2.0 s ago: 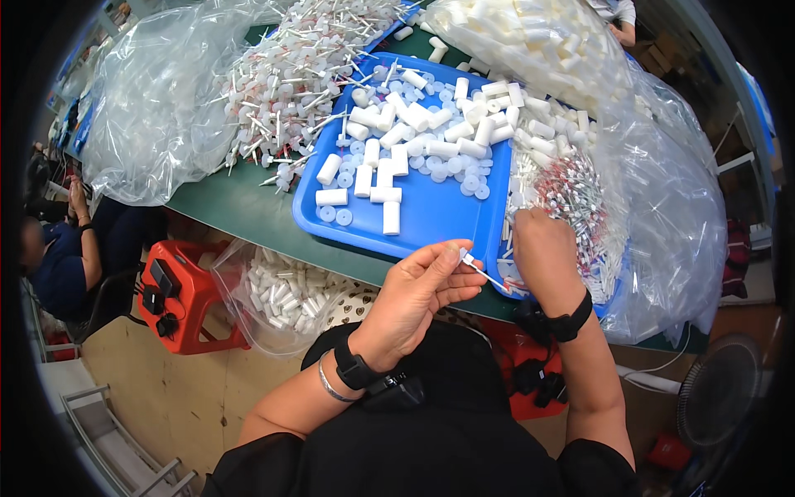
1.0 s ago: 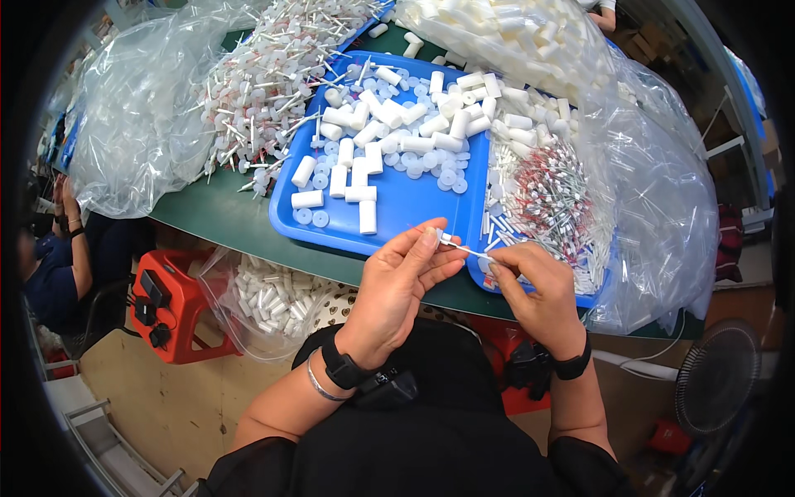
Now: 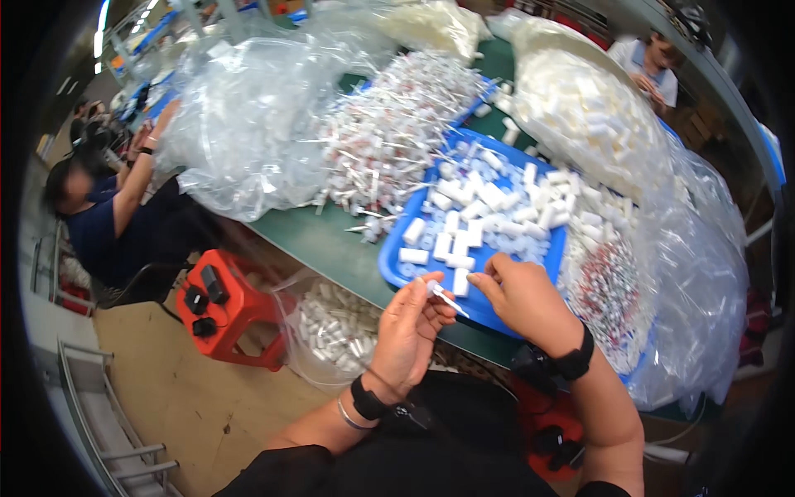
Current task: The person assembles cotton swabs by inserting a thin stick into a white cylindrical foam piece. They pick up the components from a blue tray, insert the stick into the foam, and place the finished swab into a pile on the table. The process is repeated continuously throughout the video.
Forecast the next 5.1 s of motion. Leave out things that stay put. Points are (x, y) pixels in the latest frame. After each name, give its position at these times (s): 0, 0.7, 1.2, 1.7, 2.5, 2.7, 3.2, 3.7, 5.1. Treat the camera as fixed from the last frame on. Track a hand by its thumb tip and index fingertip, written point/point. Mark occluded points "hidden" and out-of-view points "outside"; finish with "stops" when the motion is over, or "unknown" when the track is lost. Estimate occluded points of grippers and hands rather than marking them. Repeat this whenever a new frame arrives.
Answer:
thin stick with translucent cap: (445, 297) (510, 330) (524, 341) hidden hidden hidden hidden hidden hidden
white cylinder: (461, 282) (516, 326) (520, 345) (528, 352) (531, 349) (529, 346) (517, 362) (509, 348) (489, 337)
small white sleeve: (456, 307) (514, 343) (532, 353) hidden hidden hidden hidden hidden hidden
left hand: (413, 283)/(439, 276) (496, 316)/(512, 305) (507, 328)/(521, 320) (526, 353)/(532, 329) (526, 331)/(530, 343) (525, 331)/(532, 338) (524, 374)/(543, 336) (503, 328)/(531, 316) (470, 308)/(505, 303)
right hand: (474, 281)/(494, 280) (520, 314)/(506, 313) (517, 361)/(534, 350) (572, 360)/(567, 350) (608, 358)/(619, 336) (546, 370)/(554, 346) (515, 371)/(519, 350) (506, 356)/(514, 336) (500, 332)/(477, 348)

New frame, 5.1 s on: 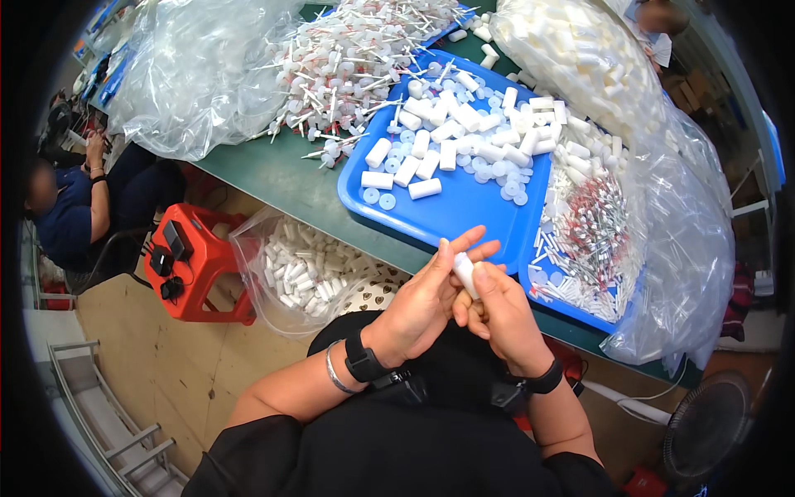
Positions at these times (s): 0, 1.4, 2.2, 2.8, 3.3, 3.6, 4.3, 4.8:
heap of white cylinders and translucent caps: (457, 134) (460, 129) (454, 136) (460, 142) (440, 133) stops
left hand: (443, 238)/(483, 234) (503, 203)/(509, 171) (452, 185)/(438, 149) (469, 215)/(463, 207) (464, 211)/(459, 203) stops
right hand: (479, 267)/(452, 286) (579, 284)/(586, 269) (457, 128)/(464, 130) (464, 118)/(459, 98) (434, 90)/(436, 79) (448, 76)/(449, 73) outside/(421, 4) (470, 82)/(466, 75)

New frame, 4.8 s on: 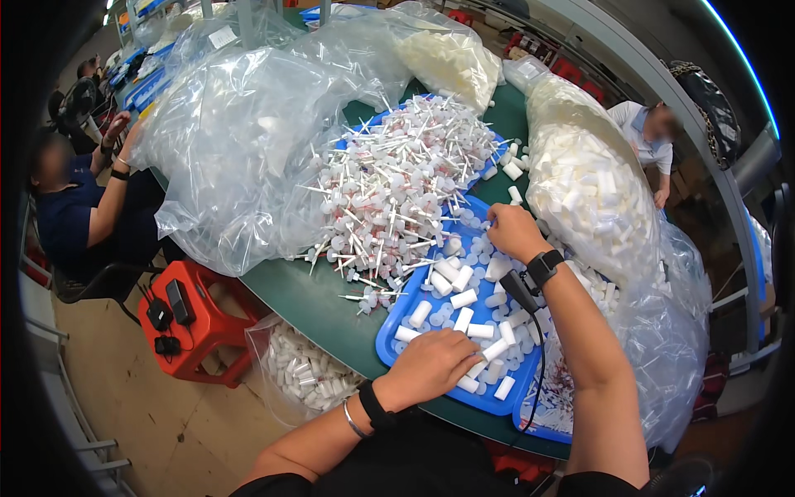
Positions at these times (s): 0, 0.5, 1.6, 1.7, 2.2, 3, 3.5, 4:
heap of white cylinders and translucent caps: (472, 309) (472, 309) (474, 318) (475, 320) (484, 326) (486, 338) stops
left hand: (477, 362)/(475, 353) (478, 361)/(474, 353) (466, 337)/(461, 307) (466, 337)/(460, 304) (474, 351)/(474, 332) (418, 313)/(425, 297) (435, 290)/(436, 278) (436, 309)/(419, 272)
right hand: (493, 228)/(491, 219) (496, 202)/(495, 190) (463, 223)/(463, 217) (461, 226)/(461, 224) (471, 282)/(470, 283) (465, 301)/(466, 294) (497, 257)/(503, 250) (469, 230)/(466, 223)

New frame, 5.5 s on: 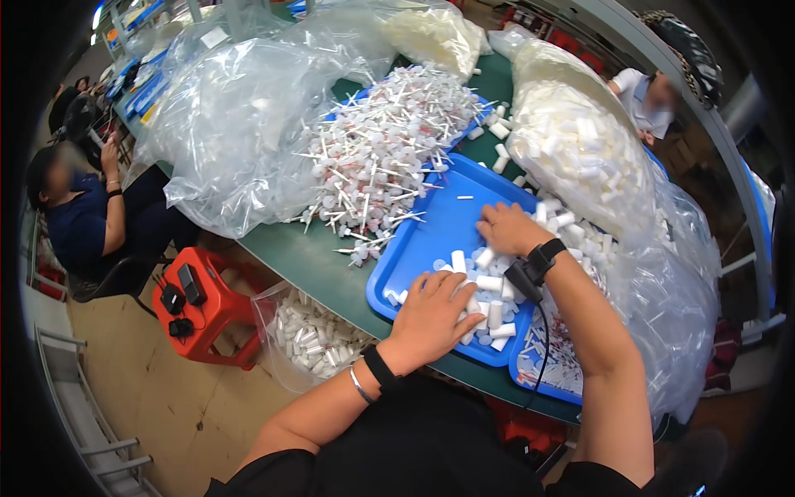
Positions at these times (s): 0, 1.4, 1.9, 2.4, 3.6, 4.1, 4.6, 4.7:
small white sleeve: (465, 198) (465, 198) (463, 208) (462, 216) hidden hidden hidden hidden
translucent round cap: hidden hidden hidden hidden hidden hidden (483, 335) (501, 359)
left hand: (479, 316)/(474, 286) (457, 259)/(457, 236) (462, 212)/(465, 201) (460, 219)/(462, 215) (448, 315)/(451, 297) (440, 309)/(449, 296) (483, 337)/(489, 328) (496, 353)/(505, 352)
right hand: (481, 231)/(485, 225) (536, 327)/(541, 306) (554, 355)/(556, 340) (575, 357)/(579, 344) (568, 293)/(572, 286) (571, 360)/(575, 349) (550, 353)/(552, 354) (553, 354)/(554, 354)

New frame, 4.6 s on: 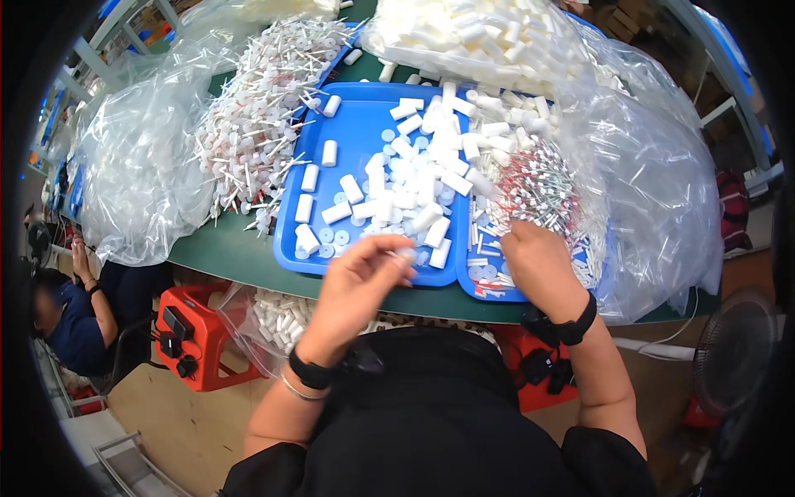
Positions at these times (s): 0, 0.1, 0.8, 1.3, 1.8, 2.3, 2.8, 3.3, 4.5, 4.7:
translucent round cap: (405, 256) (437, 277) (470, 283) (478, 269) (476, 274) (475, 275) (482, 278) (441, 259) (438, 254) (455, 267)
thin stick with red and white end: hidden hidden hidden (569, 251) (535, 265) (495, 286) (491, 281) (470, 272) (464, 262) (469, 271)
left hand: (403, 259)/(412, 245) (426, 272)/(442, 267) (458, 273)/(474, 274) (465, 259)/(486, 258) (461, 262)/(486, 262) (463, 267)/(482, 264) (467, 278)/(486, 275) (429, 253)/(448, 254) (427, 253)/(443, 243) (441, 264)/(457, 254)
right hand: (515, 251)/(517, 252) (519, 251)/(519, 251) (536, 255)/(536, 254) (545, 258)/(541, 246) (512, 276)/(508, 260) (500, 292)/(499, 260) (497, 287)/(497, 280) (499, 255)/(492, 248) (498, 275)/(497, 266) (485, 281)/(479, 268)

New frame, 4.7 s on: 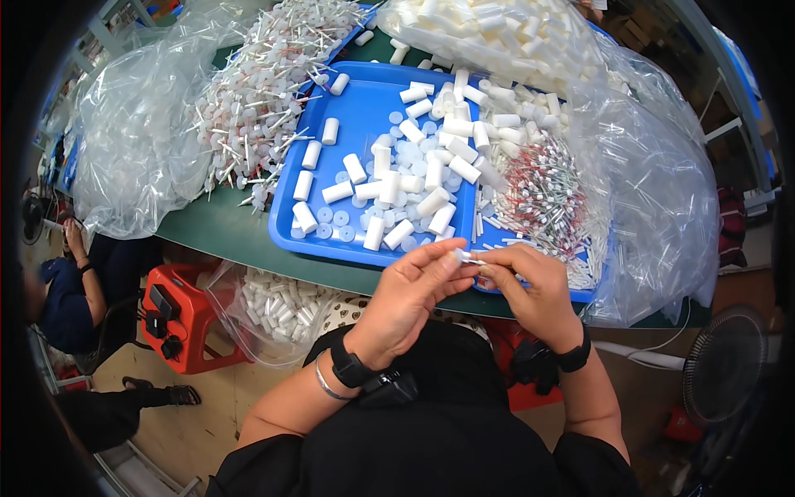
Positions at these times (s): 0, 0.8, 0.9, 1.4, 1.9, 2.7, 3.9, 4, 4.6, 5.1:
translucent round cap: (460, 256) (446, 247) (449, 249) (452, 252) (449, 254) (451, 259) (382, 235) (379, 236) (413, 238) (450, 270)
thin stick with red and white end: (473, 261) (464, 257) (465, 259) (467, 261) (463, 262) (464, 265) (396, 246) (393, 247) (429, 250) hidden
small white sleeve: (484, 263) (476, 264) (473, 265) (478, 267) (474, 269) (474, 270) (407, 253) (404, 253) (441, 258) hidden
white cylinder: (441, 219) (441, 219) (441, 219) (441, 219) (441, 219) (441, 219) (443, 219) (440, 221) (444, 253) (458, 281)
left hand: (445, 251)/(461, 242) (433, 246)/(449, 237) (437, 246)/(454, 237) (438, 251)/(460, 239) (438, 254)/(457, 242) (440, 260)/(459, 247) (364, 234)/(384, 219) (363, 234)/(383, 219) (398, 237)/(418, 221) (443, 273)/(454, 252)
right hand: (489, 273)/(484, 259) (483, 276)/(484, 266) (481, 277)/(477, 273) (494, 257)/(474, 280) (483, 277)/(479, 272) (470, 279)/(466, 277) (475, 240)/(463, 220) (472, 239)/(457, 219) (453, 266)/(453, 250) (470, 278)/(468, 265)

